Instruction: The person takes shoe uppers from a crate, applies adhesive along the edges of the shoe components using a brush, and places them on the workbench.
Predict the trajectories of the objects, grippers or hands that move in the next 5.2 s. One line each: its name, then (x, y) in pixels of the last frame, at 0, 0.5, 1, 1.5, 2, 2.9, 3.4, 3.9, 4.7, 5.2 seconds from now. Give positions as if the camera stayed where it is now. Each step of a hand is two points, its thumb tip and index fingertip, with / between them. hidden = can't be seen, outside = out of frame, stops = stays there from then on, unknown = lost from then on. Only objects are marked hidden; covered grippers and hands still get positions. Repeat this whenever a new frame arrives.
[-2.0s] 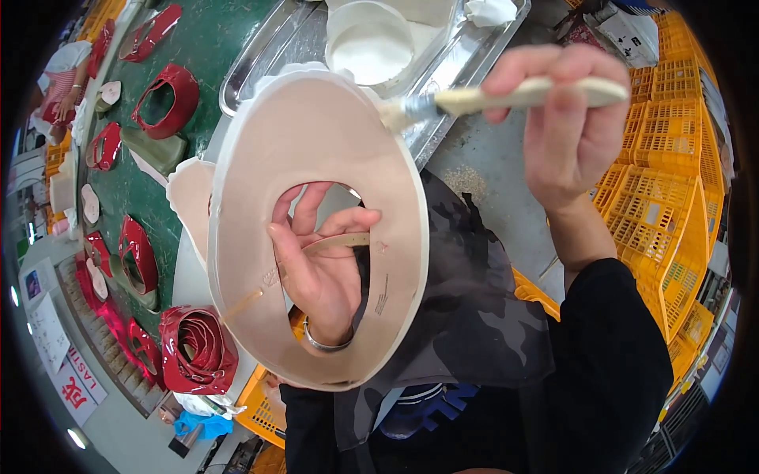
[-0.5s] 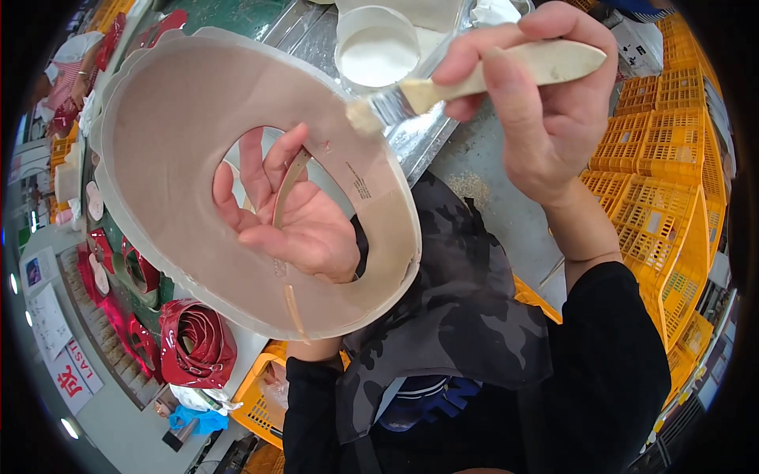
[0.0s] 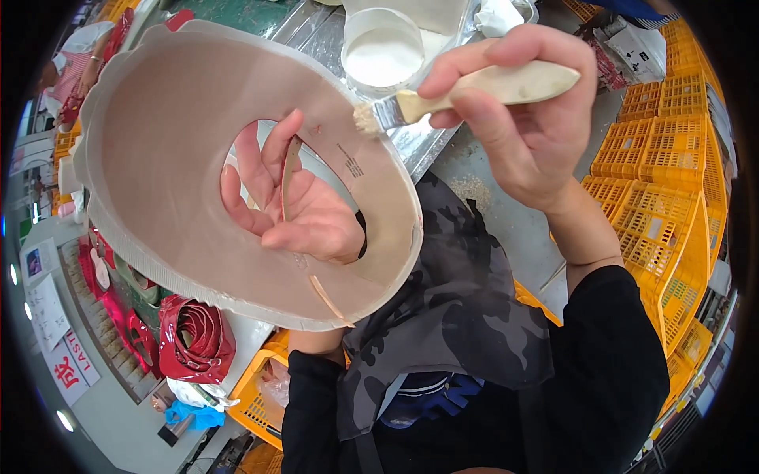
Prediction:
red shoe upper with beige lining: (237, 175) (239, 219) (253, 228) (248, 228) (238, 227) (259, 203) (280, 185) (281, 179) hidden outside
wooden-handled glue brush: (463, 96) (473, 146) (496, 175) (490, 171) (464, 145) (438, 51) (458, 58) stops
left hand: (258, 250)/(217, 167) (331, 272)/(241, 225) (376, 238)/(300, 214) (357, 233)/(277, 216) (344, 240)/(255, 215) (242, 199)/(237, 160) (255, 186)/(245, 147) (274, 180)/(238, 152) (377, 182)/(368, 168) (385, 176)/(384, 175)
right hand: (465, 94)/(497, 45) (466, 145)/(486, 107) (509, 144)/(506, 115) (504, 151)/(519, 129) (468, 141)/(480, 116) (472, 44)/(470, 37) (526, 85)/(515, 71) (397, 232)/(381, 245) unknown

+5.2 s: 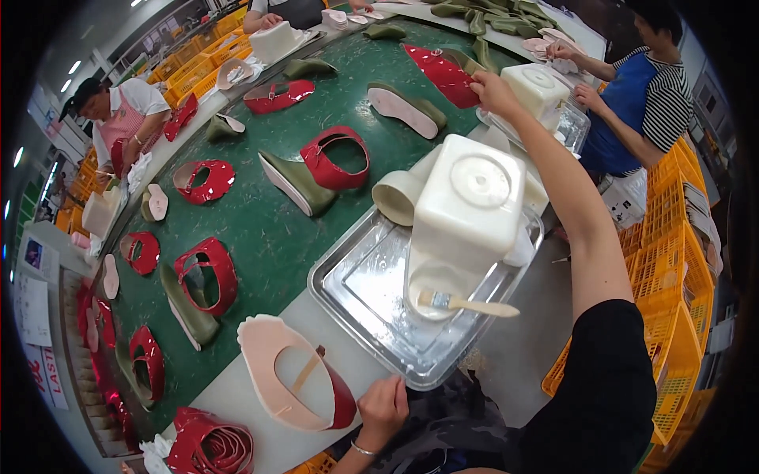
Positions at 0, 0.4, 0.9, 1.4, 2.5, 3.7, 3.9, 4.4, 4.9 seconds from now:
red shoe upper with beige lining: (446, 73) (430, 84) (417, 106) stops
wooden-handled glue brush: (468, 305) (468, 305) (468, 305) (468, 305) (486, 303) (506, 280) (507, 309) (498, 333) (492, 336)
left hand: (398, 381)/(397, 381) (406, 387)/(400, 382) (407, 375)/(404, 371) (413, 377)/(411, 376) (413, 426)/(409, 417) (408, 421)/(407, 413) stops
right hand: (471, 84)/(469, 85) (459, 90)/(459, 85) (504, 107)/(501, 104) (516, 319)/(513, 282) (494, 307)/(495, 305) (532, 283)/(519, 286) (517, 308)/(505, 311) (506, 308)/(497, 318) (509, 310)/(500, 312)

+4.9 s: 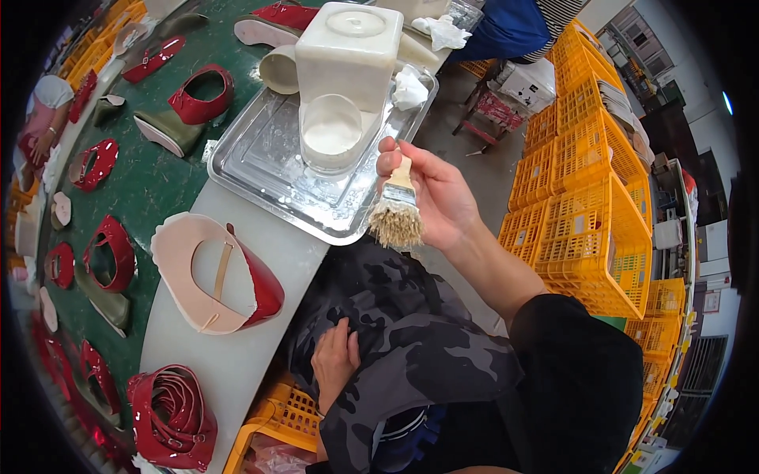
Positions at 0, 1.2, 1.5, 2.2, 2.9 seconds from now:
wooden-handled glue brush: (400, 187) (388, 147) (394, 154) (368, 133) (366, 135)
left hand: (352, 334)/(344, 321) (351, 326)/(343, 314) (352, 327)/(343, 314) (354, 324)/(344, 311) (361, 328)/(352, 308)
right hand: (407, 145)/(394, 145) (394, 149)/(396, 150) (399, 158)/(401, 156) (382, 130)/(387, 127) (329, 362)/(322, 352)

